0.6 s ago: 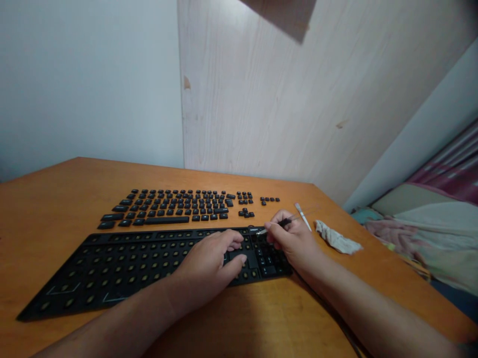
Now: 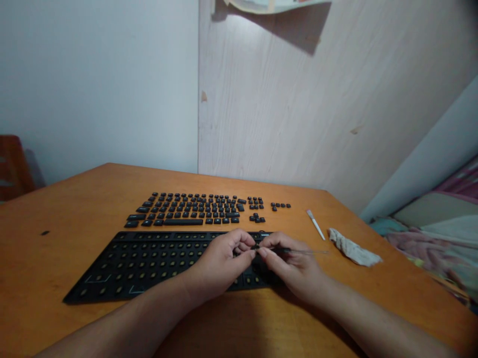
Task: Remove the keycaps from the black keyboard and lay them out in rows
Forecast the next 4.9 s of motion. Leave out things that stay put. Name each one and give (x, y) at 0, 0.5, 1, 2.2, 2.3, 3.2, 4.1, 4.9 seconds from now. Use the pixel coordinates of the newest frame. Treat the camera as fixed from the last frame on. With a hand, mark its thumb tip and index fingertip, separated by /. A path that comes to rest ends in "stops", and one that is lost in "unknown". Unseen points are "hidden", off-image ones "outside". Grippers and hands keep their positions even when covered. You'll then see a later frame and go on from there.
wire keycap puller with black handle: (284, 250) (277, 262) (284, 248) (291, 239) (294, 240) (284, 248) (280, 252) (291, 207)
small black keycap: (253, 248) (252, 247) hidden hidden hidden (259, 241) (258, 243) (282, 207)
left hand: (257, 253)/(255, 250) (254, 254)/(251, 242) (254, 249)/(250, 237) (248, 277)/(255, 279) (253, 265)/(256, 264) (259, 243)/(257, 239) (257, 244)/(254, 242) (253, 251)/(253, 257)
right hand: (263, 254)/(262, 257) (262, 259)/(255, 247) (269, 246)/(264, 244) (278, 237)/(272, 223) (280, 236)/(274, 222) (267, 246)/(261, 249) (262, 252)/(258, 245) (284, 211)/(282, 210)

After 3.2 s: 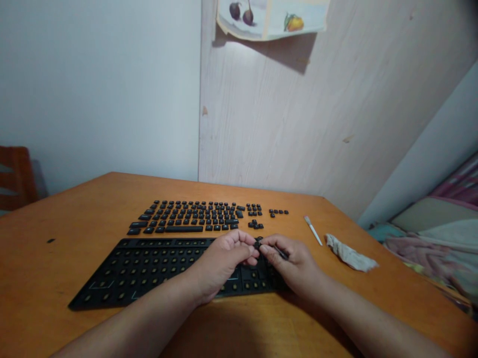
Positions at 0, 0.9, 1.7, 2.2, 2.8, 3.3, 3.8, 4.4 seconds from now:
wire keycap puller with black handle: (281, 253) (278, 257) (290, 213) hidden hidden (291, 213) (306, 214) (305, 217)
small black keycap: (257, 246) (256, 248) (280, 214) stops
left hand: (257, 248)/(255, 245) (255, 249)/(253, 247) (251, 257)/(252, 262) (251, 259)/(252, 264) (251, 259)/(253, 264) (252, 259)/(253, 264) (256, 255)/(257, 260) (247, 222)/(248, 226)
right hand: (265, 251)/(260, 254) (260, 257)/(257, 251) (282, 217)/(281, 216) unknown

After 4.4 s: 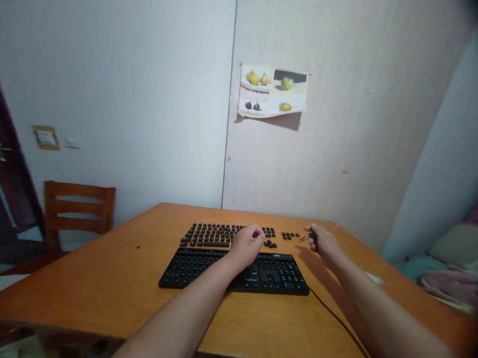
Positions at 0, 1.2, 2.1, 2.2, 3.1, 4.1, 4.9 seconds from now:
wire keycap puller with black handle: (311, 236) (300, 236) (298, 250) (297, 251) (297, 251) (300, 241) (283, 247)
small black keycap: hidden hidden hidden hidden hidden (275, 252) (265, 252)
left hand: (263, 236)/(264, 239) (272, 288)/(265, 251) (268, 297)/(265, 256) (268, 296)/(265, 256) (268, 296)/(265, 259) (271, 297)/(266, 259) (267, 256)/(265, 252)
right hand: (312, 225)/(305, 230) (291, 236)/(293, 245) (288, 251)/(291, 257) (287, 251)/(290, 258) (292, 255)/(293, 259) (291, 238)/(296, 247) (274, 247)/(271, 248)

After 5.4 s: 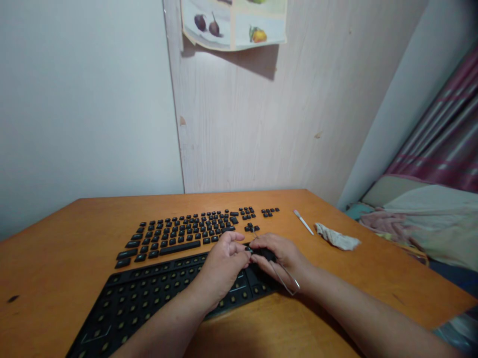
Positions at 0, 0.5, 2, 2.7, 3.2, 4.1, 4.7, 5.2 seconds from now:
wire keycap puller with black handle: (268, 256) (273, 239) (281, 214) (289, 208) (283, 211) (283, 206) (283, 203) (278, 204)
small black keycap: (249, 249) (258, 236) (275, 213) stops
left hand: (251, 252)/(245, 239) (249, 250)/(244, 238) (248, 264)/(249, 253) (249, 267)/(251, 255) (249, 269)/(251, 257) (248, 269)/(250, 259) stops
right hand: (256, 261)/(251, 248) (263, 242)/(259, 236) (277, 215)/(274, 213) (285, 209)/(282, 206) (281, 211)/(277, 209) unknown

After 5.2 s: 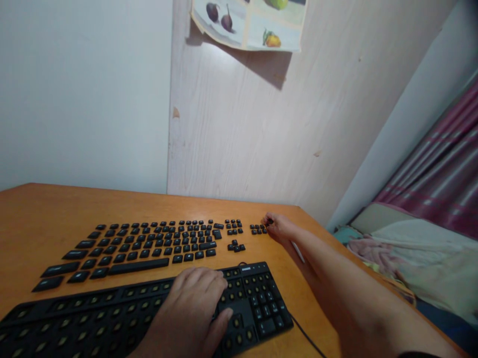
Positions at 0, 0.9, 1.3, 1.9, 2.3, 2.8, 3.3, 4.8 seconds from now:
wire keycap puller with black handle: (270, 221) (270, 221) (276, 217) (290, 229) (297, 263) (299, 272) (294, 272) (308, 260)
long black keycap: hidden hidden hidden (273, 287) (273, 287) (273, 287) (273, 287) (285, 275)
left hand: (222, 312)/(229, 291) (224, 311)/(229, 294) (223, 310)/(229, 292) (226, 309)/(228, 296) (229, 309)/(228, 296) stops
right hand: (272, 229)/(267, 226) (270, 230)/(266, 226) (271, 223)/(271, 220) (289, 223)/(280, 227) (283, 265)/(292, 269) (278, 273)/(289, 280) (275, 276)/(283, 281) (292, 257)/(296, 270)

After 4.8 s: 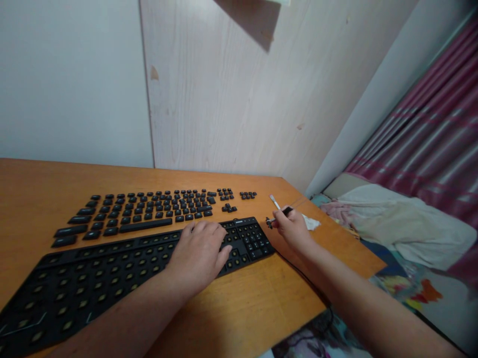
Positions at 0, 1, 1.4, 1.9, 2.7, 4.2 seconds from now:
wire keycap puller with black handle: (286, 212) (271, 190) (269, 190) (274, 187) (268, 197) (272, 195)
long black keycap: (269, 224) (264, 200) stops
right hand: (275, 211)/(277, 220) (265, 194)/(269, 197) (264, 193)/(266, 197) (268, 189)/(267, 191) (263, 200)/(264, 201) (266, 197)/(268, 199)

